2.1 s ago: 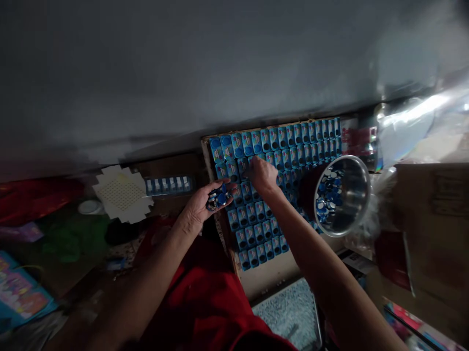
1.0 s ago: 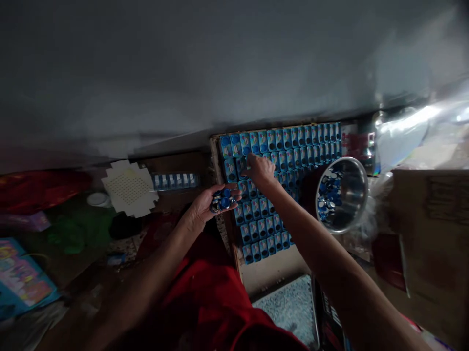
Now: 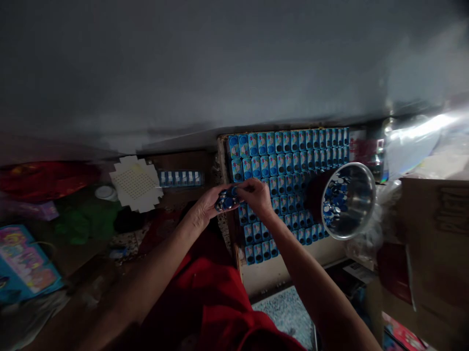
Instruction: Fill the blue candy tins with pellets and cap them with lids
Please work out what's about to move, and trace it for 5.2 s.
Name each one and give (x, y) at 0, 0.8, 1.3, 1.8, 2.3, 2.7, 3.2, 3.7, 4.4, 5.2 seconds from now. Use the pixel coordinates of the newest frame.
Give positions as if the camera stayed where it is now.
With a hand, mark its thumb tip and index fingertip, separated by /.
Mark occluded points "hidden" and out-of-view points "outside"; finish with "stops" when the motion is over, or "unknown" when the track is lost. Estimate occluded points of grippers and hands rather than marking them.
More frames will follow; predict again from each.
handful of blue lids: (222, 196) (215, 185) (218, 210) (216, 201) (221, 206) (232, 212) (232, 202) (234, 205) (235, 195) (251, 210)
right hand: (239, 189)/(238, 188) (241, 174)/(245, 163) (235, 198)/(229, 197) (244, 197)/(248, 193) (243, 202)/(244, 205) (246, 210)/(246, 210) (257, 196)/(256, 194) (252, 198)/(248, 194) (262, 192)/(265, 188) (268, 209)/(260, 202)

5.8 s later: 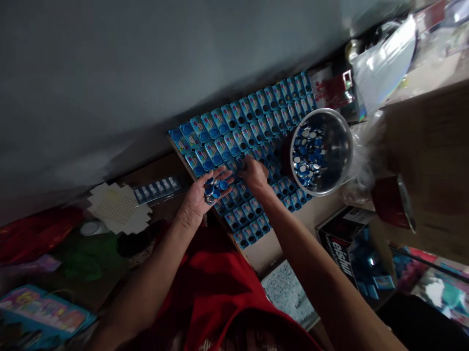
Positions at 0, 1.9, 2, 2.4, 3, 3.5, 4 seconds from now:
steel bowl of blue lids: (320, 153) (317, 117) (320, 105) (314, 98) stops
handful of blue lids: (215, 189) (240, 187) (244, 186) (250, 200) (247, 200) (224, 189) (234, 196)
left hand: (215, 173)/(225, 169) (239, 174)/(248, 172) (240, 171)/(252, 172) (247, 181)/(261, 189) (250, 189)/(257, 188) (228, 183)/(230, 179) (239, 187)/(242, 184)
right hand: (241, 174)/(243, 170) (313, 148)/(310, 148) (314, 141)/(304, 144) (264, 195)/(257, 187) (280, 183)/(275, 180) (262, 191)/(258, 189) (257, 187)/(259, 183)

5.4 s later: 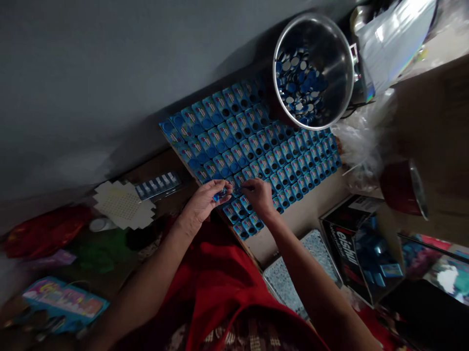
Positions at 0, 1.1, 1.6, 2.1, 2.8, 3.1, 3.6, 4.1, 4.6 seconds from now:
handful of blue lids: (221, 194) (217, 207) (205, 213) (202, 205) (198, 207) (200, 206) (207, 216) (213, 225) (216, 222)
left hand: (226, 182)/(228, 184) (214, 189)/(224, 199) (205, 199)/(213, 200) (195, 187)/(212, 189) (193, 200)/(203, 195) (197, 201)/(205, 192) (212, 226)/(214, 217) (214, 221)/(216, 218) (215, 220)/(217, 217)
right hand: (241, 188)/(240, 187) (221, 207)/(215, 201) (237, 201)/(234, 199) (232, 194)/(235, 190) (226, 203)/(225, 206) (223, 199)/(227, 197) (206, 230)/(211, 229) (239, 220)/(236, 220) (239, 217)/(240, 215)

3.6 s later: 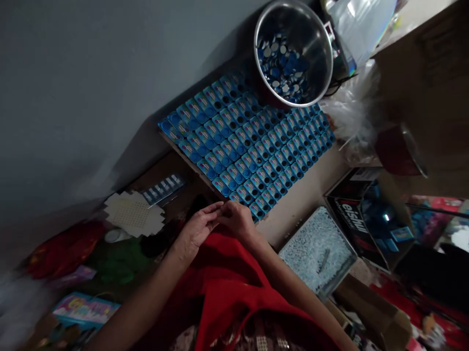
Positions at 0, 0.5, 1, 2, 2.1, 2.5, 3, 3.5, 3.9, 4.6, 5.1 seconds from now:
handful of blue lids: (214, 204) (221, 212) (224, 210) hidden hidden hidden hidden hidden hidden hidden hidden
handful of blue lids: hidden hidden hidden hidden hidden hidden (292, 113) (263, 172) (251, 168) (244, 182) (247, 191)
left hand: (221, 212)/(221, 204) (222, 208)/(223, 205) (222, 208)/(224, 205) (291, 100)/(291, 93) (304, 85)/(313, 70) (290, 90)/(291, 81) (305, 100)/(302, 107) (275, 168)/(273, 167) (259, 163)/(258, 161) (252, 178)/(253, 176) (257, 184)/(253, 185)
right hand: (215, 217)/(220, 215) (245, 205)/(242, 206) (244, 202)/(245, 200) (252, 193)/(254, 182) (252, 194)/(253, 185) (284, 204)/(281, 206) (315, 158)/(304, 161) (284, 162)/(276, 165) (263, 190)/(263, 186) (259, 183)/(259, 182) (269, 189)/(266, 189)

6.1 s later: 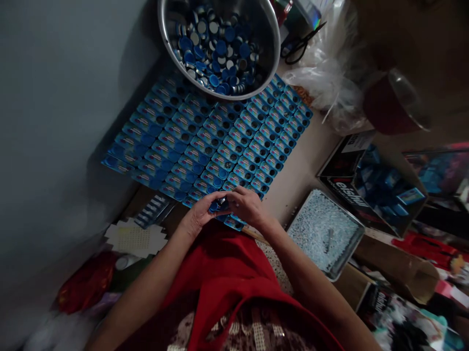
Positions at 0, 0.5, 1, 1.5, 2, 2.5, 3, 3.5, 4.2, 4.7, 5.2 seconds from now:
handful of blue lids: (220, 204) (223, 200) (220, 197) (234, 215) (234, 204) (235, 202) (239, 210) (238, 204) (234, 206) stops
left hand: (224, 197)/(227, 194) (227, 191)/(232, 187) (225, 187)/(230, 183) (240, 206)/(245, 204) (240, 195)/(244, 190) (238, 192)/(244, 189) (242, 201)/(246, 199) (243, 197)/(247, 194) (239, 197)/(242, 194) (237, 198)/(242, 195) (235, 199)/(240, 196)
right hand: (230, 202)/(225, 201) (252, 184)/(247, 179) (244, 180)/(246, 175) (246, 217)/(241, 212) (262, 195)/(261, 195) (255, 197)/(252, 193) (260, 207)/(256, 206) (257, 201)/(260, 199) (255, 212)/(255, 213) (251, 208)/(253, 206) (252, 218)/(252, 218)

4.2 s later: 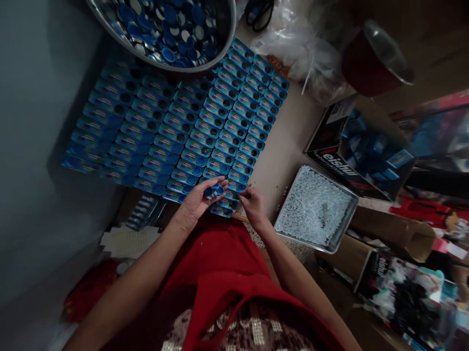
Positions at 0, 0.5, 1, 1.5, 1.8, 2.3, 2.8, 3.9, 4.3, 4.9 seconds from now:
handful of blue lids: (214, 192) (214, 194) (213, 194) (209, 196) (211, 200) (214, 216) (203, 204) (234, 180) (232, 177) (236, 179)
left hand: (217, 182)/(222, 178) (216, 183)/(222, 179) (214, 184)/(220, 181) (205, 182)/(217, 184) (212, 187)/(216, 191) (224, 211)/(225, 206) (205, 193)/(214, 192) (237, 165)/(242, 170) (225, 157)/(240, 162) (237, 172)/(238, 168)
right hand: (241, 196)/(241, 197) (236, 192)/(237, 190) (237, 202)/(237, 202) (233, 200)/(236, 198) (217, 198)/(213, 195) (223, 215)/(223, 213) (230, 212)/(229, 212) (251, 170)/(249, 170) (250, 165)/(251, 165) (247, 177)/(244, 175)

